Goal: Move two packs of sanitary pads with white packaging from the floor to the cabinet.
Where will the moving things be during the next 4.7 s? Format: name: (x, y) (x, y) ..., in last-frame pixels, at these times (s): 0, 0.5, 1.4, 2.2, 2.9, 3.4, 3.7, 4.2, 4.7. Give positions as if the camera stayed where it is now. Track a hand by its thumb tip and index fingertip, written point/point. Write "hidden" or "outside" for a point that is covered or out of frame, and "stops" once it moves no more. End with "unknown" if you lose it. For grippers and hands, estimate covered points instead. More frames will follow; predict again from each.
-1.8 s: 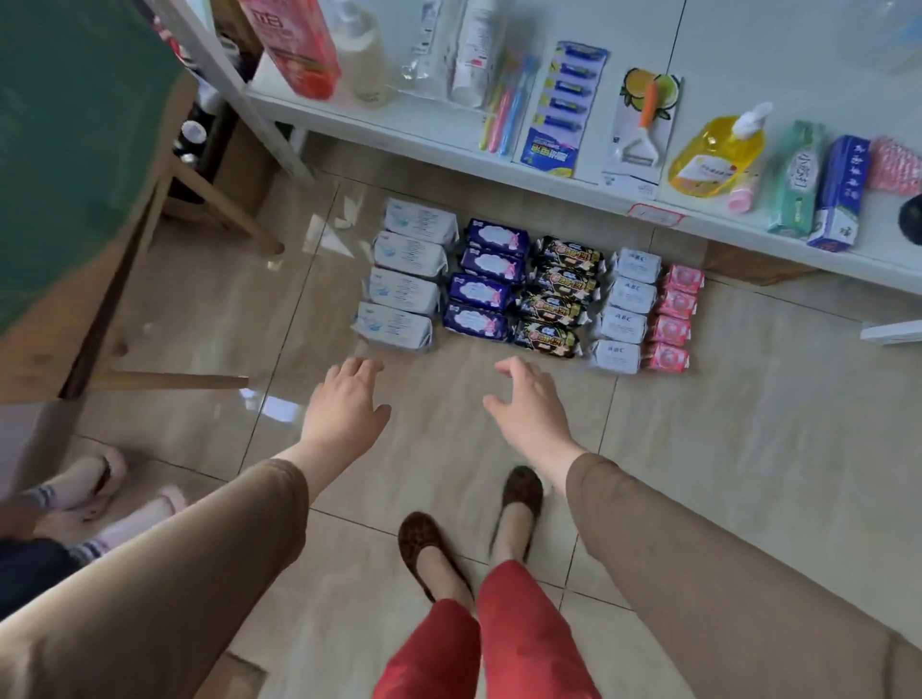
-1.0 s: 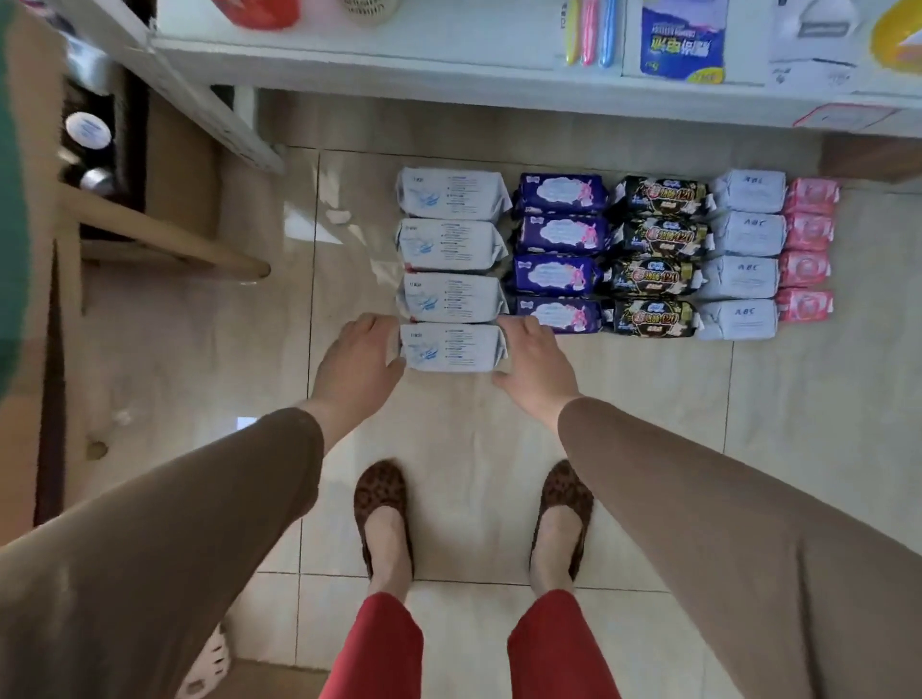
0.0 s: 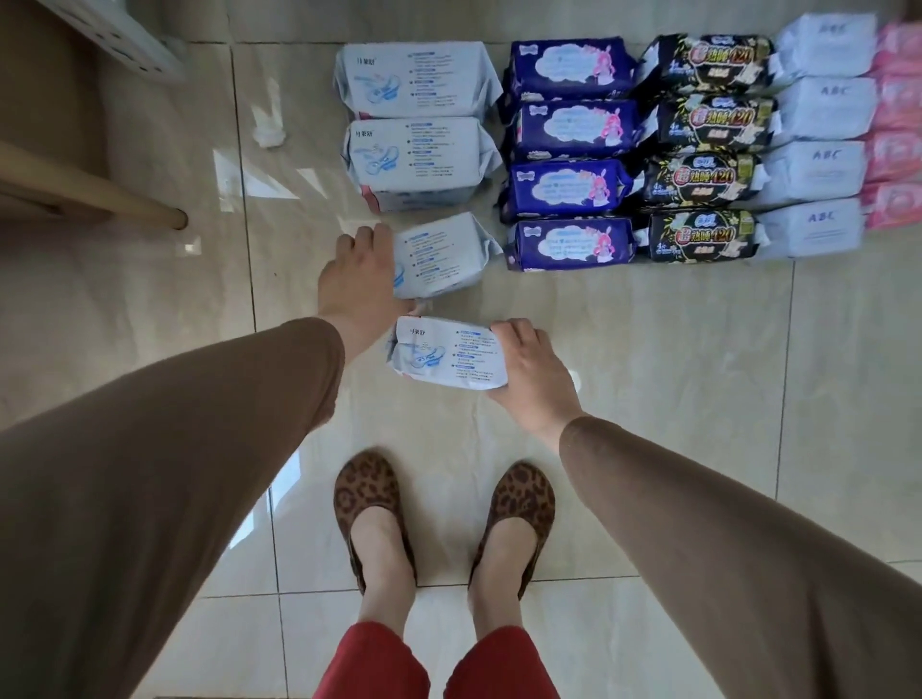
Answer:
white sanitary pad pack: (451, 353) (773, 390) hidden hidden hidden hidden hidden hidden hidden
right hand: (491, 383)/(493, 338) outside unknown

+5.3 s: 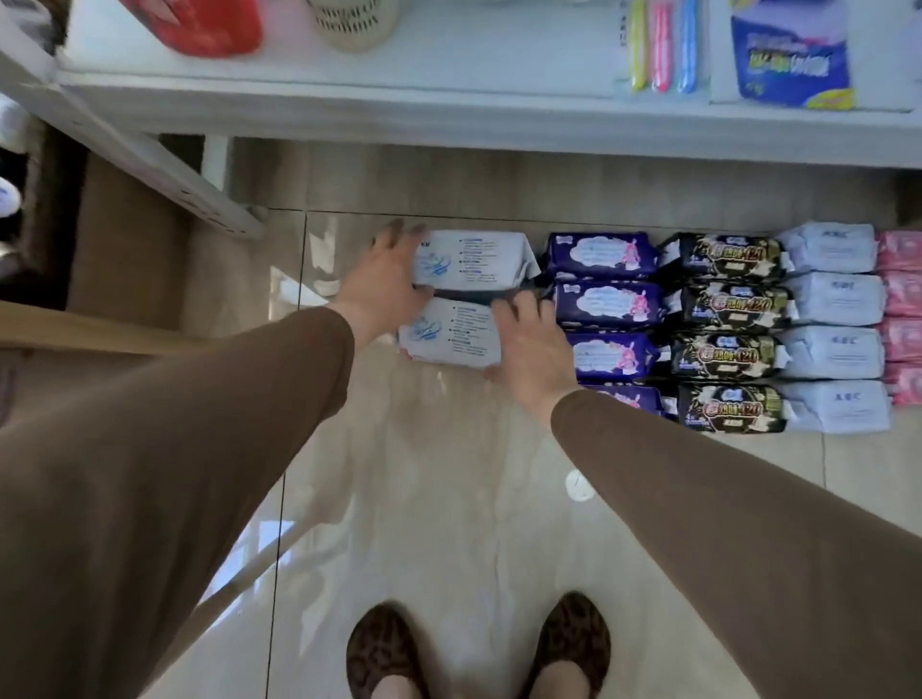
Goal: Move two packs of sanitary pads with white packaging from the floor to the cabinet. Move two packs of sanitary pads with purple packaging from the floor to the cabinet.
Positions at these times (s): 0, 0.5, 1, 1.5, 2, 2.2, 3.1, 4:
white sanitary pad pack: (455, 333) (458, 384) hidden hidden hidden hidden hidden hidden
white sanitary pad pack: (468, 259) (451, 278) hidden hidden hidden hidden hidden hidden
left hand: (424, 289)/(420, 226) (423, 318)/(396, 255) unknown
right hand: (490, 367)/(499, 313) (491, 429)/(507, 370) unknown

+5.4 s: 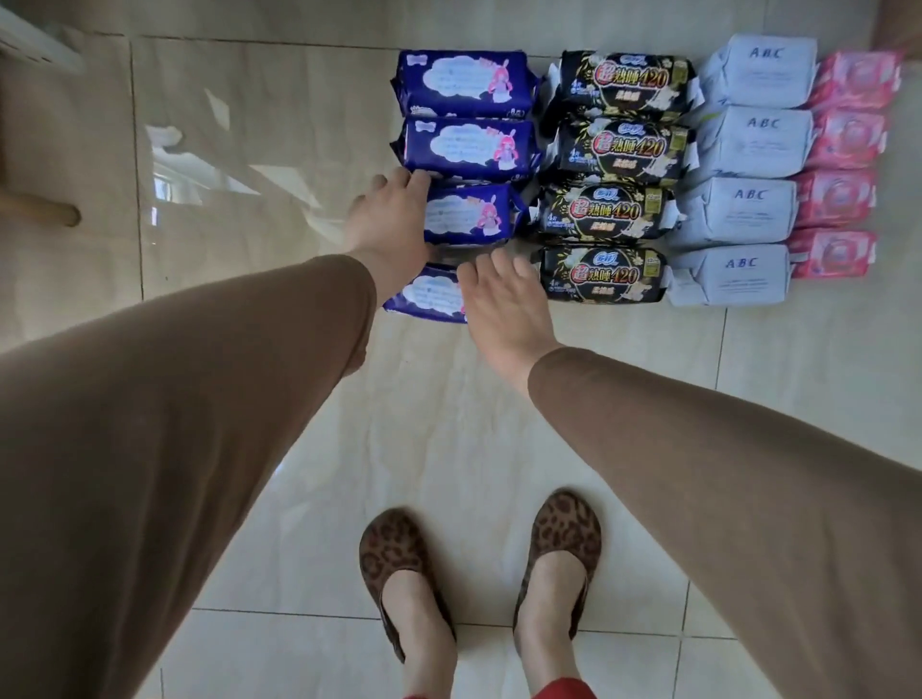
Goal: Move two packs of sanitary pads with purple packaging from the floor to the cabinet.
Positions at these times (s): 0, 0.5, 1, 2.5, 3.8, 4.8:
purple sanitary pad pack: (435, 294) (590, 307) hidden hidden hidden hidden
purple sanitary pad pack: (464, 213) (356, 158) hidden hidden hidden hidden
left hand: (431, 243)/(423, 184) (301, 231)/(269, 155) unknown
right hand: (488, 291)/(475, 283) (645, 384)/(648, 255) unknown

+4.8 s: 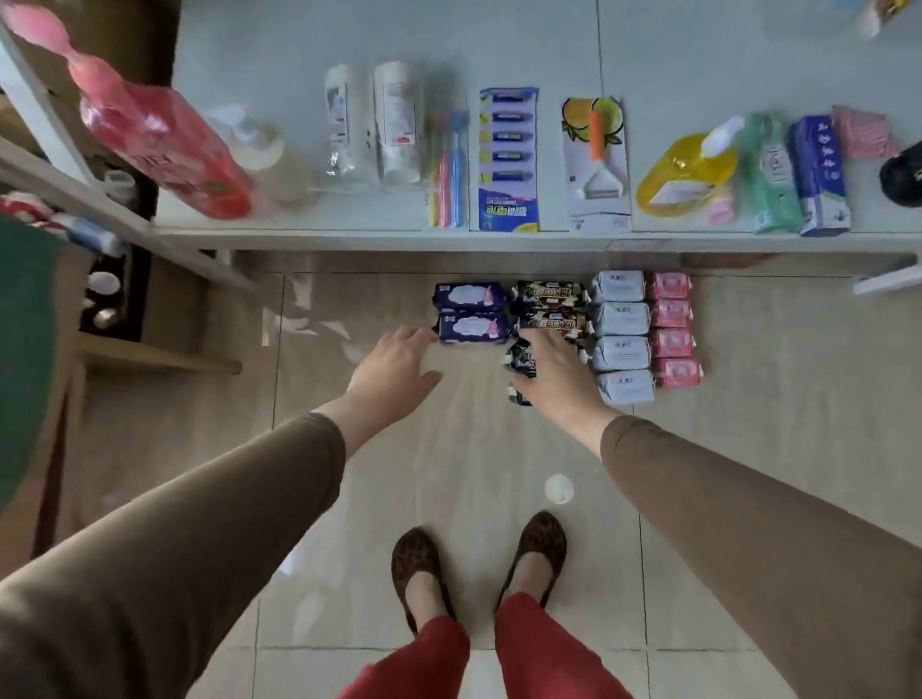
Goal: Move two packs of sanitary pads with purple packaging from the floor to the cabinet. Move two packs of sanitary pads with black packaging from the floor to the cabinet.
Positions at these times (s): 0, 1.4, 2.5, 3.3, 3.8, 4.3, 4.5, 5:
purple sanitary pad pack: (473, 327) (535, 373) hidden hidden hidden hidden hidden hidden
purple sanitary pad pack: (470, 295) (423, 296) hidden hidden hidden hidden hidden hidden
left hand: (439, 371)/(434, 334) (390, 337)/(369, 278) unknown
right hand: (519, 374)/(524, 334) (576, 407)/(583, 327) unknown

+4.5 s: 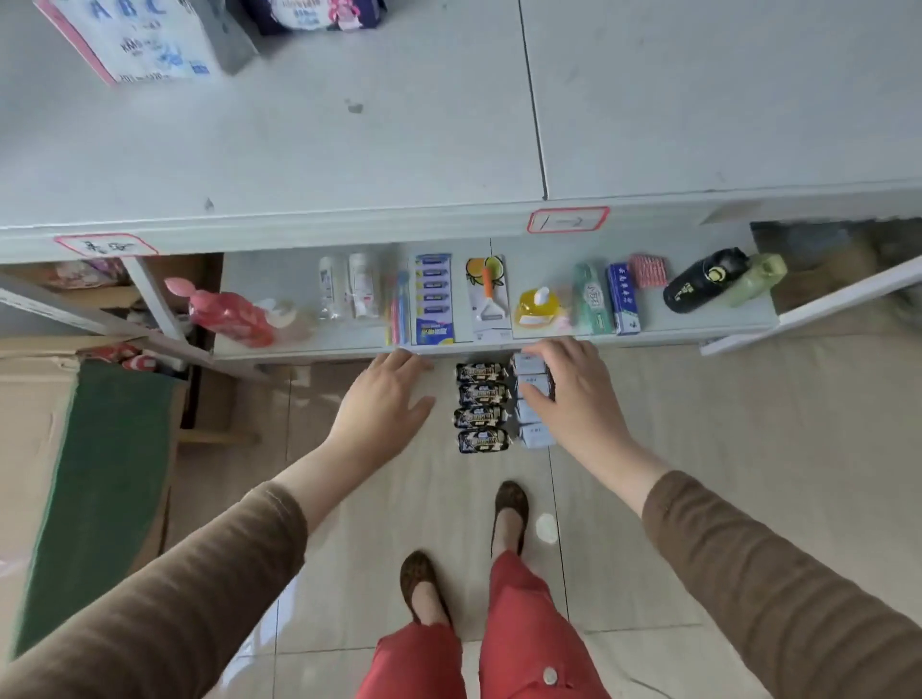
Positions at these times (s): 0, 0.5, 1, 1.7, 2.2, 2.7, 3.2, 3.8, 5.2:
black sanitary pad pack: (483, 441) (483, 441) (483, 441) (496, 473) (517, 359) (572, 61) outside outside hidden
black sanitary pad pack: (480, 417) (480, 417) (480, 417) (459, 439) (386, 322) outside outside outside hidden
left hand: (429, 400)/(430, 368) (450, 477)/(450, 454) (465, 434)/(462, 410) (444, 452)/(438, 439) (370, 360)/(354, 316) (384, 27)/outside outside outside (443, 386)/(450, 361)
right hand: (527, 384)/(528, 356) (521, 480)/(522, 454) (503, 459)/(498, 434) (511, 491)/(515, 469) (541, 392)/(549, 330) (605, 83)/(629, 12) outside outside (556, 389)/(558, 362)

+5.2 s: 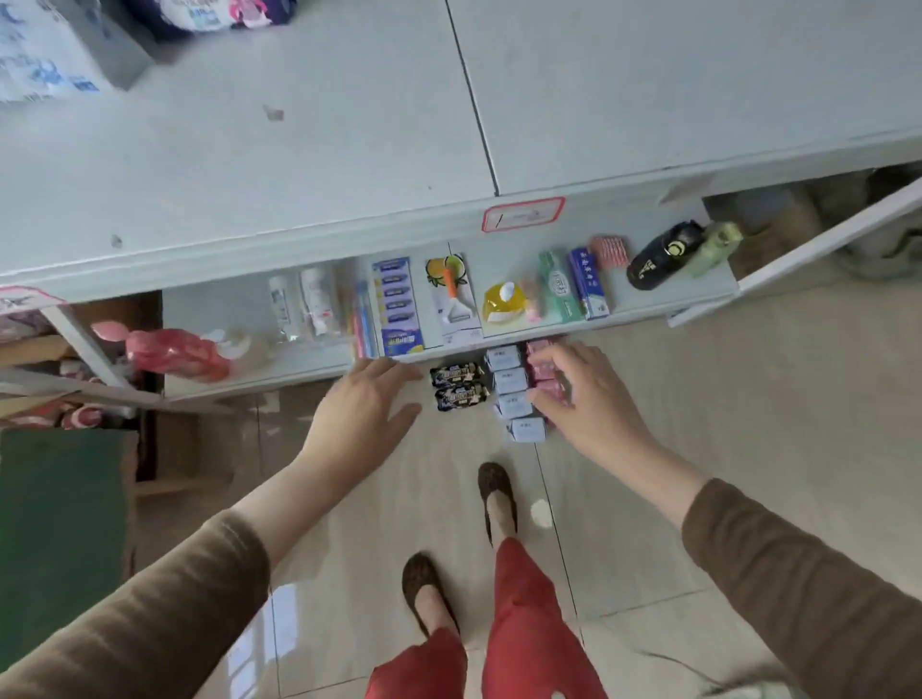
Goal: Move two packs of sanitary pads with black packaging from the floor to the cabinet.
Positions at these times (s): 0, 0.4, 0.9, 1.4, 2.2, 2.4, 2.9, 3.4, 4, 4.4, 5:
black sanitary pad pack: (461, 396) (461, 396) (461, 396) (454, 415) (521, 439) (534, 387) outside outside outside stops
black sanitary pad pack: (457, 375) (457, 375) (457, 375) (460, 379) (441, 387) (401, 326) outside outside outside stops
left hand: (414, 407)/(418, 379) (439, 466)/(435, 443) (444, 413)/(438, 391) (446, 394)/(441, 372) (421, 414)/(406, 379) (374, 365)/(356, 317) outside outside outside outside (407, 218)/(399, 176)
right hand: (534, 393)/(533, 365) (507, 447)/(510, 418) (486, 418)/(481, 393) (474, 420)/(472, 405) (546, 455)/(551, 407) (572, 400)/(584, 321) (574, 1)/outside outside outside outside (532, 228)/(539, 178)

